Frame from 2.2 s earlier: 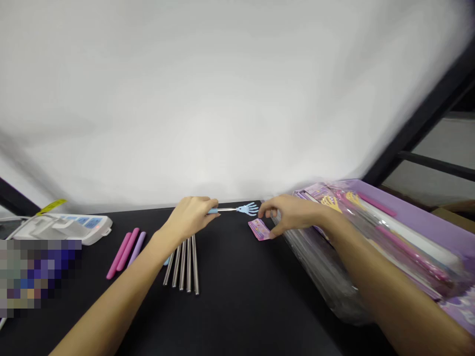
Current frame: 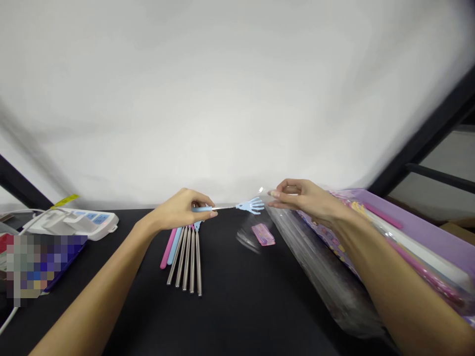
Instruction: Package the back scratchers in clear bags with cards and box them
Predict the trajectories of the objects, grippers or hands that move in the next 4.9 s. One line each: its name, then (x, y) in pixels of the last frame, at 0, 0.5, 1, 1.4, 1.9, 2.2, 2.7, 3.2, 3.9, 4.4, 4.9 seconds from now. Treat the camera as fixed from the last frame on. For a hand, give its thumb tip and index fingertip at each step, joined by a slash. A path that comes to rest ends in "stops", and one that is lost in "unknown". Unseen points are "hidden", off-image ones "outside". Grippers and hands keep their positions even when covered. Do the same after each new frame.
blue back scratcher: (220, 208) (212, 210) (210, 207) (214, 207) (217, 213) (217, 209) (221, 210) (219, 211) (222, 223) (222, 218) (222, 214)
clear plastic bag: (258, 213) (265, 195) (271, 201) (269, 205) (267, 204) (266, 204) (268, 198) (266, 193) (264, 192) (269, 196) (269, 195)
left hand: (218, 214)/(214, 216) (210, 216)/(207, 221) (209, 211)/(209, 210) (211, 209)/(212, 207) (214, 216)/(212, 218) (213, 210)/(212, 210) (223, 217)/(227, 199) (223, 215)/(229, 200) (234, 222)/(239, 212) (232, 216)/(235, 198) (231, 212)/(234, 197)
right hand: (270, 194)/(275, 195) (275, 188)/(279, 181) (279, 194)/(286, 197) (280, 197)/(286, 200) (276, 199)/(283, 201) (279, 199)/(289, 201) (276, 196)/(286, 199) (280, 190)/(285, 192) (277, 185)/(282, 188) (282, 194)/(285, 196) (282, 190)/(286, 193)

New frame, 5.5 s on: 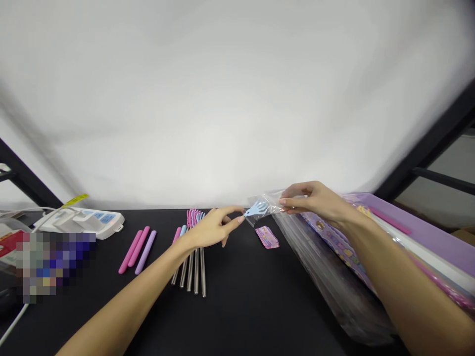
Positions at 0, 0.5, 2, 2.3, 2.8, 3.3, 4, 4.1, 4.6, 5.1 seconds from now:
blue back scratcher: (231, 221) (231, 216) (258, 200) (264, 197) (269, 193) (275, 186) (268, 188) (266, 193) (246, 248) (247, 269)
clear plastic bag: (269, 203) (260, 196) (273, 187) (283, 177) (282, 180) (279, 182) (269, 185) (270, 186) (246, 252) (248, 271)
left hand: (245, 219)/(248, 212) (242, 211)/(237, 216) (246, 216)/(242, 197) (244, 231)/(247, 202) (247, 221)/(246, 215) (253, 215)/(244, 230) (253, 225)/(241, 210) (254, 230)/(241, 212) (235, 200)/(236, 197) (238, 214)/(231, 189)
right hand: (278, 202)/(281, 202) (285, 185)/(297, 191) (258, 192)/(255, 196) (261, 192)/(258, 195) (254, 203)/(251, 202) (253, 201)/(251, 204) (252, 210)/(246, 213) (254, 201)/(249, 213) (238, 247)/(246, 250) (259, 235)/(263, 234)

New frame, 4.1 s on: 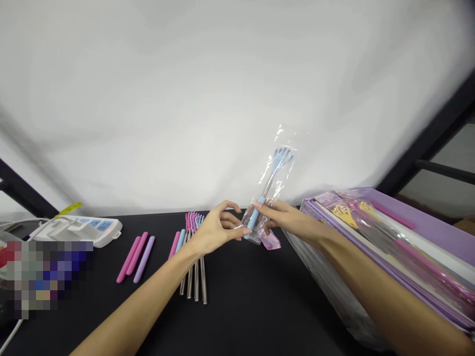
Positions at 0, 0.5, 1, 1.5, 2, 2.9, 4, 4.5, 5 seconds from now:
blue back scratcher: (266, 194) (246, 252) (248, 273) (248, 290) (249, 295) (250, 311) (239, 307) (240, 305) (244, 299)
clear plastic bag: (269, 186) (247, 256) (249, 276) (249, 288) (250, 291) (251, 301) (241, 301) (242, 300) (246, 296)
small pink card: (270, 239) (270, 239) (270, 239) (270, 239) (268, 236) (255, 221) (258, 222) (252, 225) (249, 222)
left hand: (254, 232)/(240, 214) (234, 203)/(234, 199) (237, 217)/(229, 190) (243, 235)/(239, 206) (246, 237)/(242, 209) (256, 252)/(260, 210) (255, 246)/(254, 208) (254, 244)/(250, 205) (253, 237)/(244, 202)
right hand: (253, 203)/(248, 215) (238, 252)/(246, 253) (260, 238)/(264, 235) (274, 250)/(261, 232) (277, 245)/(270, 231) (257, 227)/(268, 221) (258, 230)/(260, 225) (256, 224)/(260, 223) (254, 216)/(259, 217)

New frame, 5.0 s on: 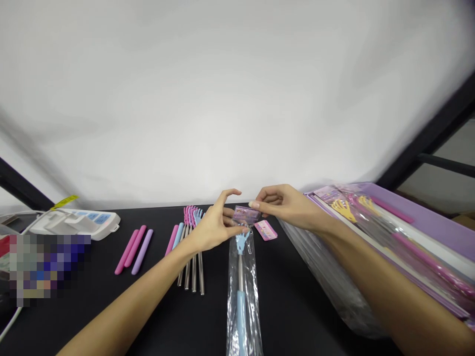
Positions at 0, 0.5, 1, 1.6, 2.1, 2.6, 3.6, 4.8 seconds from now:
blue back scratcher: (240, 291) (244, 277) (253, 223) outside (346, 223) stops
clear plastic bag: (242, 288) (246, 275) (256, 225) (404, 223) (385, 226) stops
small pink card: (246, 215) (236, 202) (207, 185) (339, 172) (348, 185) hidden hidden hidden
blue-clawed metal back scratcher: (200, 260) (200, 260) (200, 260) (200, 260) (200, 260) (200, 260) (209, 236) (220, 179)
light blue handle sleeve: (178, 236) (178, 236) (178, 236) (178, 236) (178, 236) (178, 236) (178, 236) (181, 220)
left hand: (250, 231)/(242, 196) (244, 217)/(234, 190) (219, 188)/(214, 189) (330, 228)/(335, 228) (340, 233)/(342, 235) (216, 211)/(218, 217) (164, 239)/(172, 234) (190, 221)/(192, 218)
right hand: (251, 209)/(256, 211) (249, 204)/(263, 205) (247, 224)/(252, 215) (387, 217)/(385, 207) (393, 212)/(394, 219) (250, 195)/(252, 197) (213, 230)/(211, 221) (225, 177)/(230, 176)

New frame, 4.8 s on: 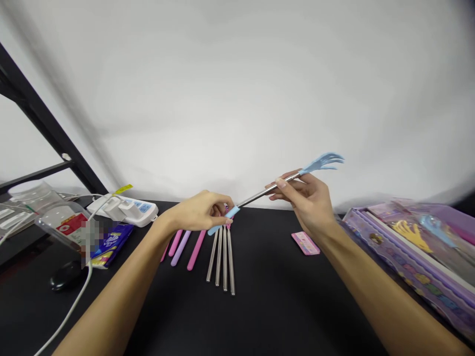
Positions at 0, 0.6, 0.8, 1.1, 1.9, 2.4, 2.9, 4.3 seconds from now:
blue-clawed metal back scratcher: (281, 184) (283, 190) (275, 194) (269, 198) (261, 207) (264, 204) (261, 200) (293, 210)
light blue handle sleeve: (223, 220) (230, 202) (234, 200) (242, 200) (211, 198) (191, 196) (168, 186) (272, 208)
left hand: (234, 222)/(234, 219) (236, 205)/(238, 205) (243, 203)/(243, 203) (248, 200)/(247, 203) (252, 210)/(250, 209) (251, 205)/(250, 200) (234, 198)/(229, 200) (270, 211)/(268, 210)
right hand: (278, 181)/(280, 181) (278, 186)/(286, 192) (269, 190)/(279, 198) (263, 193)/(275, 203) (267, 211)/(266, 220) (295, 210)/(290, 217) (326, 219)/(340, 228) (299, 233)/(316, 229)

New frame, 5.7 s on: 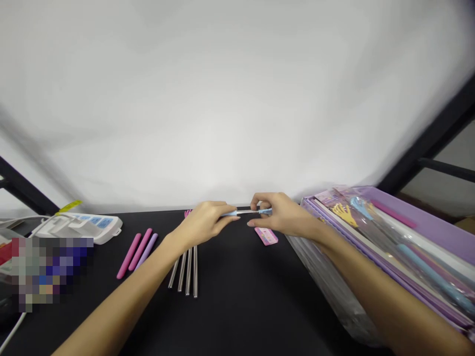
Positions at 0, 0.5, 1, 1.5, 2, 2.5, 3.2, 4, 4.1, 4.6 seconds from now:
blue-clawed metal back scratcher: (239, 212) (246, 215) (254, 225) (226, 206) (219, 225) (223, 219) (231, 205) (250, 201) (253, 199) (269, 198)
light blue handle sleeve: (226, 214) (235, 217) (239, 227) hidden hidden hidden (216, 212) (235, 212) (236, 210) (250, 211)
clear plastic bag: hidden hidden (294, 201) (282, 209) (268, 193) (267, 192) (264, 186) (269, 188) (270, 186) (281, 187)
left hand: (239, 220)/(239, 219) (245, 217)/(248, 220) (256, 227)/(254, 233) (230, 210)/(227, 216) (220, 228)/(217, 233) (227, 222)/(223, 226) (236, 211)/(233, 194) (233, 223)/(244, 205) (235, 219)/(246, 206) (245, 222)/(245, 204)
right hand: (248, 226)/(254, 218) (303, 230)/(318, 230) (313, 220)/(314, 222) (281, 200)/(281, 171) (279, 184)/(293, 152) (275, 184)/(290, 153) (268, 187)/(279, 161) (272, 182)/(290, 159) (274, 182)/(292, 159) (267, 183)/(271, 174)

